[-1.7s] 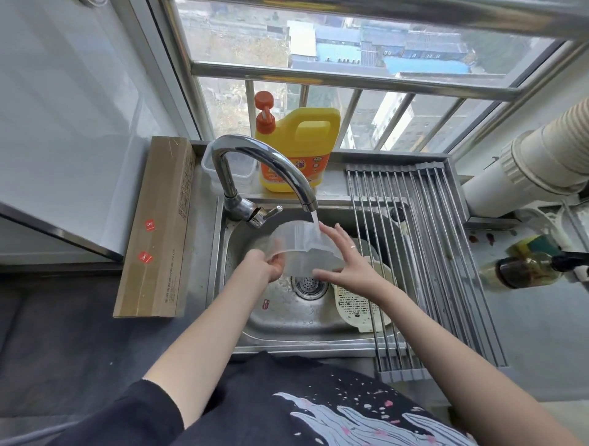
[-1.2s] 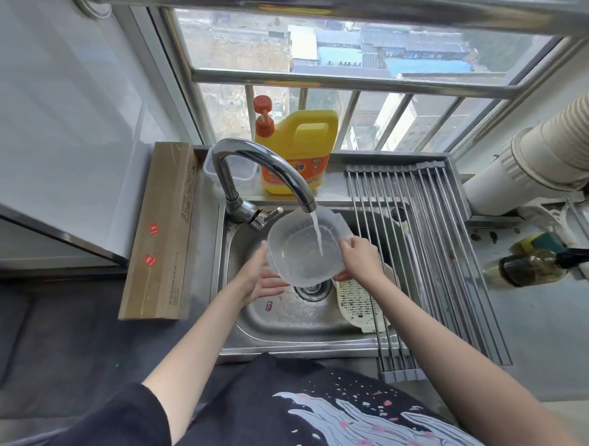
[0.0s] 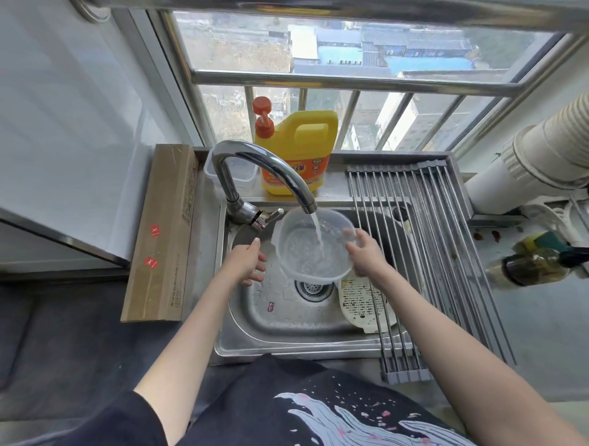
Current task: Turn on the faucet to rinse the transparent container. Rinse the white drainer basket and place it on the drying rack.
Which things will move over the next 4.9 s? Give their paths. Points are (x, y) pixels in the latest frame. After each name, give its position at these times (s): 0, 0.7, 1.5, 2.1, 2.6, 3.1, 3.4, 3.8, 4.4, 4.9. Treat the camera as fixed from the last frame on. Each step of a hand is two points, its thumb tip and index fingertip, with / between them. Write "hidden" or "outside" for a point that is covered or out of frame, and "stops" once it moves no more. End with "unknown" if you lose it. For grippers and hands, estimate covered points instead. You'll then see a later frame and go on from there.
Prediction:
transparent plastic container: (314, 245) (315, 242) (303, 261) (283, 285) (273, 284) (310, 305) (403, 257) (402, 185) (395, 187) (397, 188)
left hand: (256, 238)/(266, 262) (256, 235)/(269, 258) (278, 269)/(271, 277) (236, 284)/(251, 276) (229, 304)/(234, 271) (252, 298)/(262, 287) (371, 281)/(363, 256) (387, 192)/(371, 175) (383, 192)/(369, 170) (319, 263)/(325, 261)
right hand: (347, 243)/(345, 234) (346, 241)/(347, 232) (331, 243)/(327, 226) (304, 269)/(293, 287) (278, 305)/(308, 264) (331, 321)/(338, 277) (439, 281)/(429, 245) (420, 185)/(423, 179) (408, 188)/(422, 167) (354, 278)/(351, 274)

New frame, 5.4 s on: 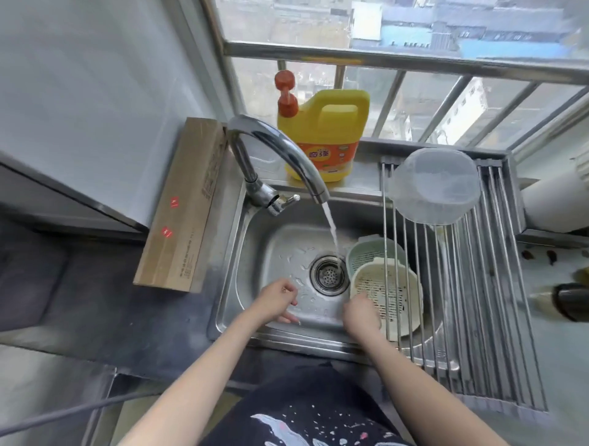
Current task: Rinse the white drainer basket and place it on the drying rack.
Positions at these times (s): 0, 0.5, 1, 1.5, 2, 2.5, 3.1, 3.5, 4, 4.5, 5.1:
white drainer basket: (387, 298) (330, 252) (305, 250) (310, 255) (296, 251) (305, 240) (316, 232) (326, 233) (332, 264) (329, 264) (333, 275)
left hand: (291, 294)/(297, 293) (299, 255)/(298, 278) (275, 253)/(278, 267) (275, 243)/(272, 253) (265, 237)/(259, 251) (280, 232)/(272, 246) (287, 242)/(289, 244) (299, 252)/(303, 246) (292, 259)/(293, 275) (307, 235)/(295, 246) (290, 259)/(288, 271)
right hand: (355, 300)/(366, 294) (306, 281)/(302, 260) (340, 233)/(343, 237) (346, 247)/(347, 261) (326, 255)/(329, 256) (343, 237)/(342, 250) (358, 220)/(356, 225) (357, 212)/(361, 212) (373, 238)/(375, 245) (363, 257)/(364, 266) (374, 254)/(374, 260)

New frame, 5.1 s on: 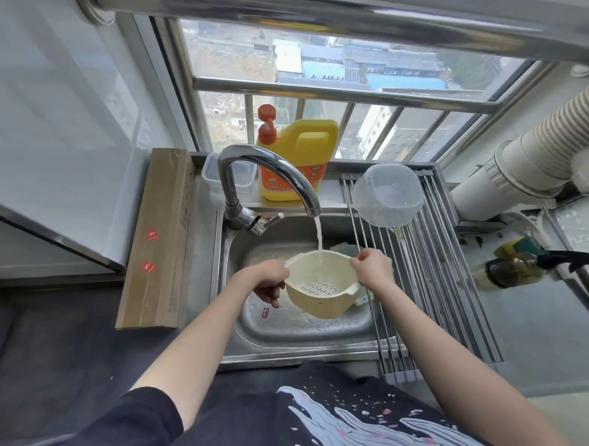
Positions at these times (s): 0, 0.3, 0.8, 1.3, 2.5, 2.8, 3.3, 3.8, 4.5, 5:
white drainer basket: (322, 283) (326, 266) (330, 250) (315, 236) (315, 236) (326, 229) (331, 260) (339, 280) (311, 241) (317, 233)
left hand: (279, 275)/(280, 286) (295, 273)/(291, 295) (304, 259)/(303, 276) (279, 231)/(275, 254) (281, 238)/(279, 253) (290, 233)/(285, 259) (303, 283)/(302, 296) (303, 290)/(302, 298) (279, 242)/(274, 265) (294, 251)/(294, 258)
right hand: (354, 258)/(354, 263) (348, 232)/(353, 237) (350, 220)/(353, 226) (346, 246)/(341, 230) (366, 244)/(365, 233) (360, 228)/(362, 233) (357, 228)/(358, 224) (364, 252)/(363, 258) (342, 242)/(341, 236) (353, 230)/(356, 215)

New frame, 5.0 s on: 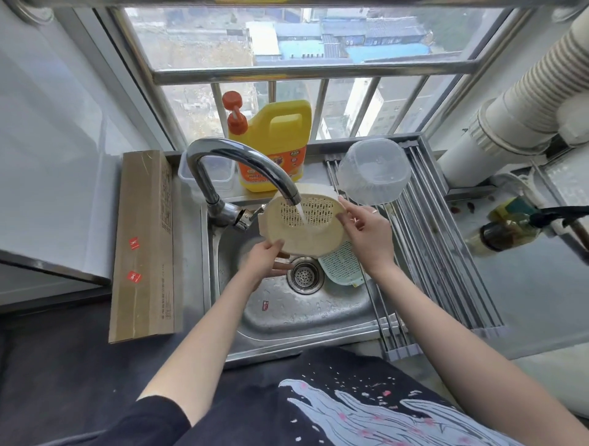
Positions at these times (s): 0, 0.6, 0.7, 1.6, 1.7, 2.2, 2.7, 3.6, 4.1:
white drainer basket: (304, 220) (319, 215) (321, 221) (283, 251) (282, 252) (296, 265) (290, 258) (305, 246) (307, 257)
left hand: (283, 241)/(285, 248) (310, 238)/(312, 239) (308, 247)/(308, 246) (262, 263)/(251, 282) (257, 265)/(251, 284) (259, 271)/(259, 276) (259, 242)/(265, 261) (247, 246)/(258, 266) (263, 243)/(277, 252)
right hand: (339, 212)/(341, 196) (345, 207)/(352, 191) (349, 205)/(355, 194) (310, 249)/(314, 257) (310, 246)/(319, 258) (332, 220)/(320, 212) (302, 240)/(310, 254) (344, 234)/(332, 246) (342, 240)/(328, 247)

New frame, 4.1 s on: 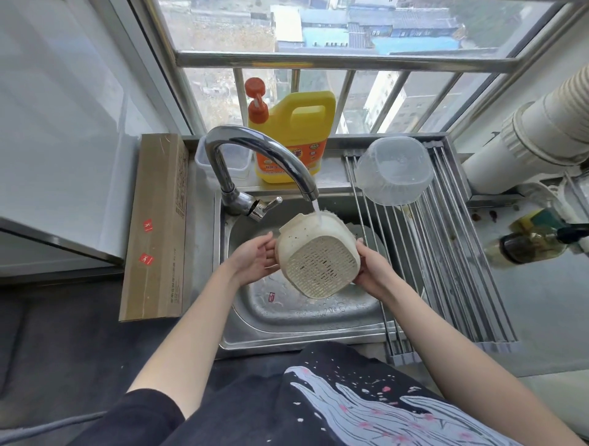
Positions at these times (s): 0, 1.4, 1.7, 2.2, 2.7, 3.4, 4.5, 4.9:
white drainer basket: (318, 254) (303, 217) (311, 239) (324, 244) (315, 227) (318, 247) (323, 233) (321, 244)
left hand: (274, 236)/(288, 246) (287, 209)/(295, 209) (305, 205)/(308, 210) (304, 203)/(309, 211) (299, 198)/(313, 213) (287, 208)/(296, 215) (306, 271)/(316, 269) (275, 288)/(294, 278)
right hand: (355, 240)/(340, 246) (354, 246)/(337, 247) (356, 229)/(348, 226) (332, 228)/(319, 239) (315, 239)/(316, 258) (335, 258)/(335, 272) (378, 223)/(348, 236) (354, 244)/(348, 238)

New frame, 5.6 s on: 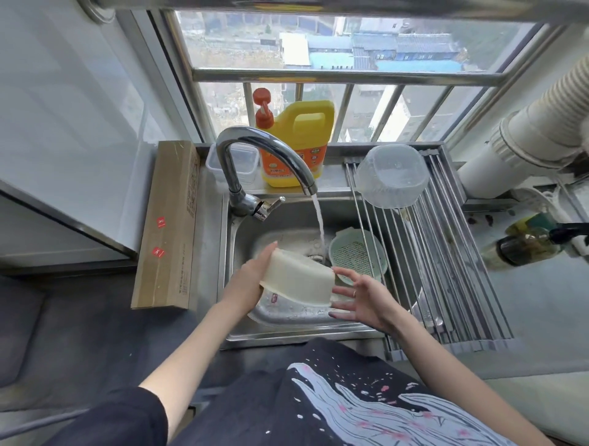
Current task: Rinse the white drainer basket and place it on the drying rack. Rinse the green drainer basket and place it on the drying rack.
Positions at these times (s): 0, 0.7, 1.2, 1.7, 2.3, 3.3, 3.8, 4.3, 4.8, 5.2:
white drainer basket: (298, 277) (322, 266) (398, 263) (440, 228) (417, 235) (412, 237) stops
green drainer basket: (358, 255) (358, 255) (358, 255) (358, 255) (358, 255) (358, 255) (323, 260) (310, 239) (318, 231) (316, 232)
left hand: (261, 275)/(277, 241) (296, 263)/(285, 249) (379, 271)/(361, 262) (415, 231)/(402, 224) (402, 226)/(372, 228) (240, 281)/(246, 283) (259, 263)/(263, 266) (261, 244)/(264, 249) (291, 231)/(292, 231) (289, 232)/(292, 234)
right hand: (346, 285)/(330, 272) (325, 285)/(360, 258) (404, 278)/(426, 252) (451, 233)/(463, 222) (432, 237)/(451, 224) (334, 292)/(337, 290) (336, 246)/(337, 241) (337, 246)/(338, 244) (339, 260)/(348, 254) (340, 256)/(344, 252)

